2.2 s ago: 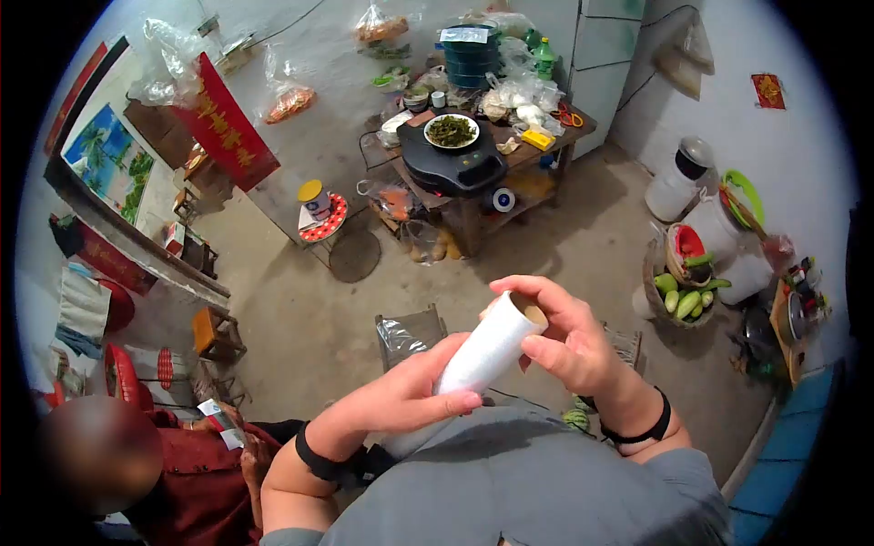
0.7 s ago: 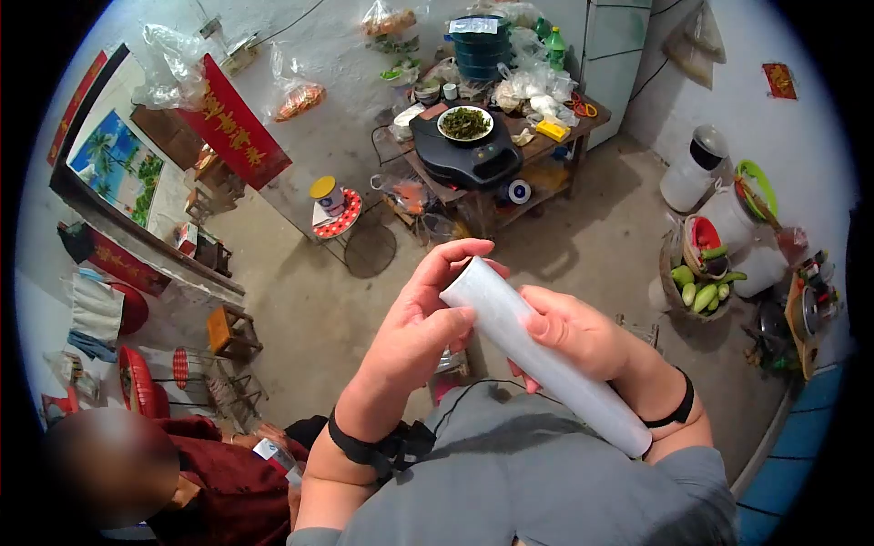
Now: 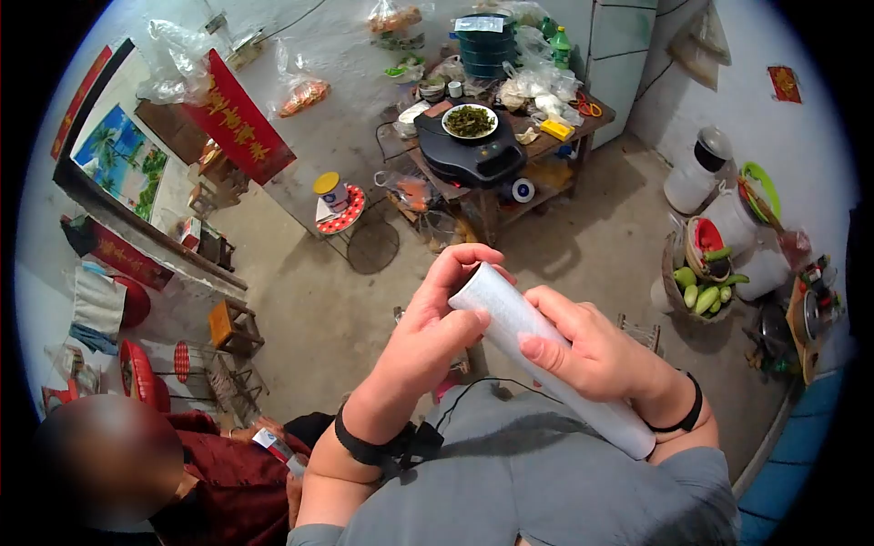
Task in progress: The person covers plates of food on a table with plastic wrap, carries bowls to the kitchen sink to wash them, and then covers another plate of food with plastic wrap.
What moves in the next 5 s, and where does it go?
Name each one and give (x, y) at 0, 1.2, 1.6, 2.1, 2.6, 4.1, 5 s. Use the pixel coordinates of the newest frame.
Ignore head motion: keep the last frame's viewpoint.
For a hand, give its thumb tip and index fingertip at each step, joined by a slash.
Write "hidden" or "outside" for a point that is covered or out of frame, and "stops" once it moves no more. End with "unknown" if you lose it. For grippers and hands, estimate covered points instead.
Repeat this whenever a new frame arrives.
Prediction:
roll of plastic wrap: (549, 358) (551, 377) (543, 372) (547, 372) (516, 371) (488, 362) (494, 369)
left hand: (481, 322)/(494, 255) (448, 344)/(452, 338) (445, 345)/(452, 334) (445, 345)/(452, 340) (456, 360)/(455, 284) (432, 346)/(419, 330) (397, 348)/(387, 350)
right hand: (526, 346)/(521, 325) (523, 363)/(524, 329) (508, 366)/(517, 324) (508, 372)/(521, 319) (498, 378)/(498, 325) (467, 366)/(472, 315) (464, 324)/(445, 335)

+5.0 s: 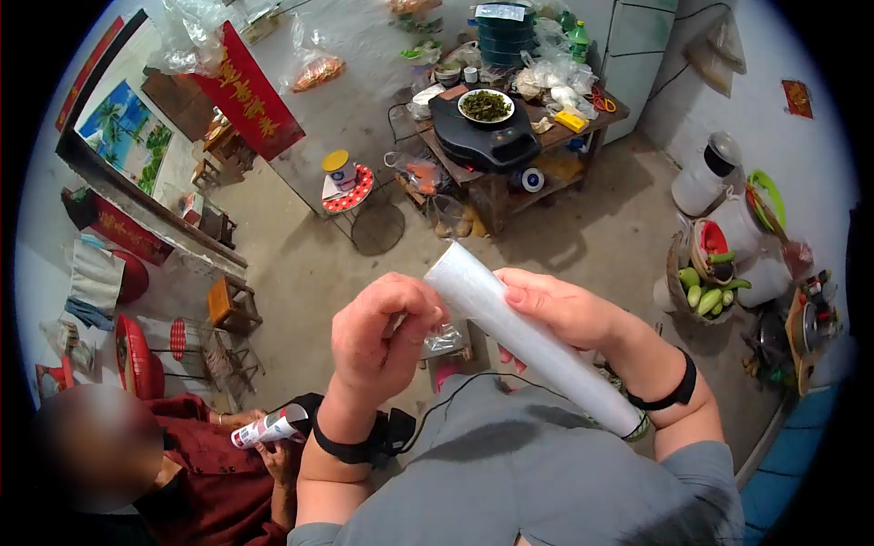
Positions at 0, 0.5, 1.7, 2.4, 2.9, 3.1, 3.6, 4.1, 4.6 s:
roll of plastic wrap: (533, 341) (536, 336) (517, 342) (507, 295) (471, 266) (473, 279) (449, 271) (441, 274) (445, 263)
left hand: (433, 314)/(425, 315) (455, 316)/(470, 302) (443, 279)/(453, 271) (509, 282)/(510, 259) (482, 261)/(470, 239) (472, 257)/(475, 246) (454, 250)/(448, 245) (436, 267)/(420, 244) (467, 277)/(454, 248)
right hand: (506, 290)/(479, 305) (506, 280)/(481, 298) (518, 337)/(514, 315) (523, 250)/(519, 251) (501, 276)/(506, 283) (506, 269)/(509, 278) (489, 302)/(492, 314) (473, 318)/(475, 324) (528, 306)/(515, 290)

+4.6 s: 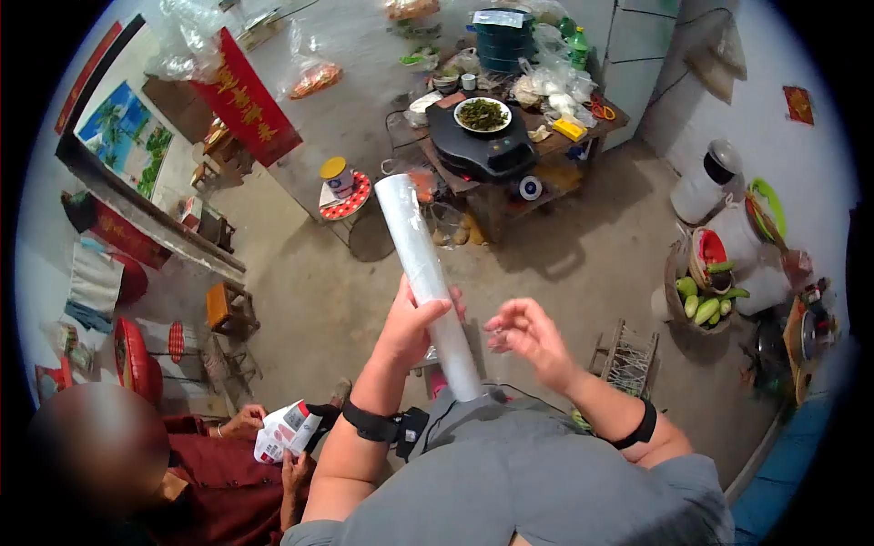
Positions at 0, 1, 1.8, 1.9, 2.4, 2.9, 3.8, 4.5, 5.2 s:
roll of plastic wrap: (430, 287) (464, 112) (464, 74) (460, 83) (452, 89) (441, 90) (454, 90) (450, 107) (448, 131)
left hand: (451, 302)/(441, 270) (461, 105)/(471, 109) (466, 69)/(466, 74) (460, 77)/(461, 83) (451, 84)/(453, 90) (444, 85)/(446, 91) (457, 84)/(459, 92) (457, 101)/(451, 109) (456, 125)/(442, 129)
right hand: (511, 333)/(500, 314) (503, 100)/(503, 106) (502, 57)/(505, 60) (501, 56)/(504, 59) (506, 63)/(507, 65) (497, 77)/(496, 83) (524, 64)/(522, 68) (530, 73)/(530, 77) (530, 106)/(529, 112)

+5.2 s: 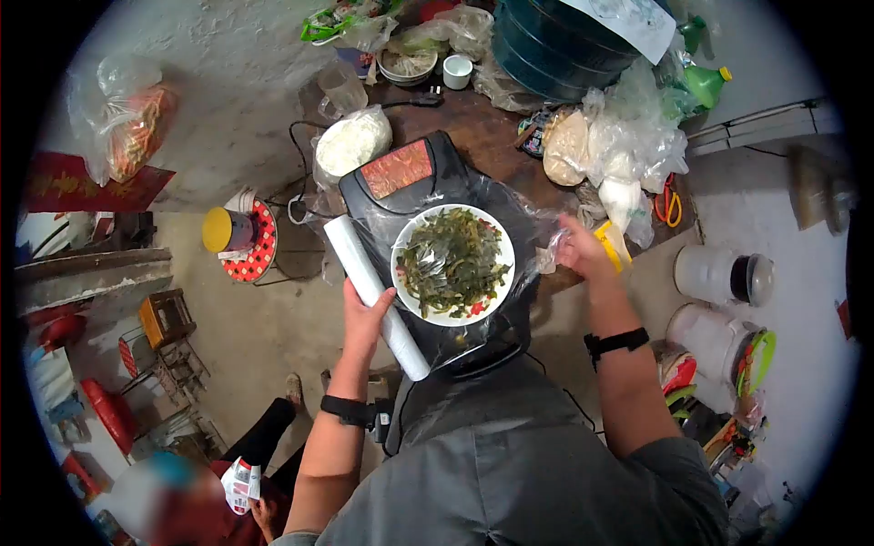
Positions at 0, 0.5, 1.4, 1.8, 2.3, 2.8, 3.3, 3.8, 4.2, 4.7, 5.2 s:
roll of plastic wrap: (376, 298) (377, 297) (352, 307) (343, 308) (306, 319) (223, 424) (221, 453) (171, 453) hidden hidden hidden
white plate of cooked greens: (453, 265) (451, 264) (450, 266) (452, 265) (451, 269) (460, 263) (457, 264) (452, 268) (454, 269) (438, 278) (440, 270)
left hand: (392, 290)/(365, 272) (387, 291)/(348, 263) (367, 303)/(340, 289) (364, 302)/(315, 281) (316, 338)/(291, 309) (204, 419)/(217, 410) (206, 449)/(207, 446) (175, 436)/(165, 440) (399, 264)/(396, 241) (356, 264)/(383, 253) (342, 257)/(372, 244)
right hand: (563, 217)/(555, 224) (501, 236)/(499, 238) (498, 235)/(498, 241) (500, 236)/(500, 241) (495, 233)/(495, 238) (500, 228)/(500, 224) (519, 236)/(517, 234) (510, 250)/(506, 248) (509, 249)/(505, 253) (510, 219)/(503, 208) (474, 224)/(426, 241)

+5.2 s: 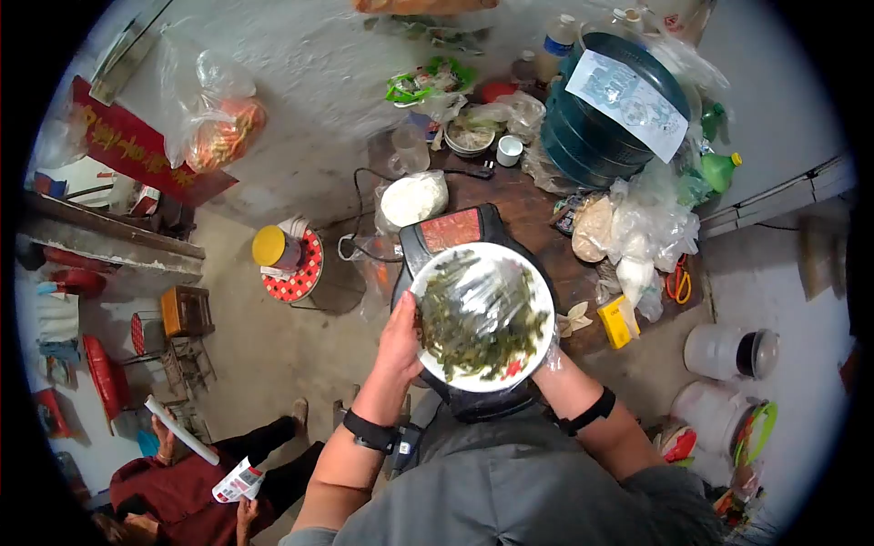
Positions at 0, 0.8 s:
left hand: (408, 291)/(430, 287) (415, 279)/(410, 250)
right hand: (514, 283)/(473, 292) (538, 283)/(513, 281)

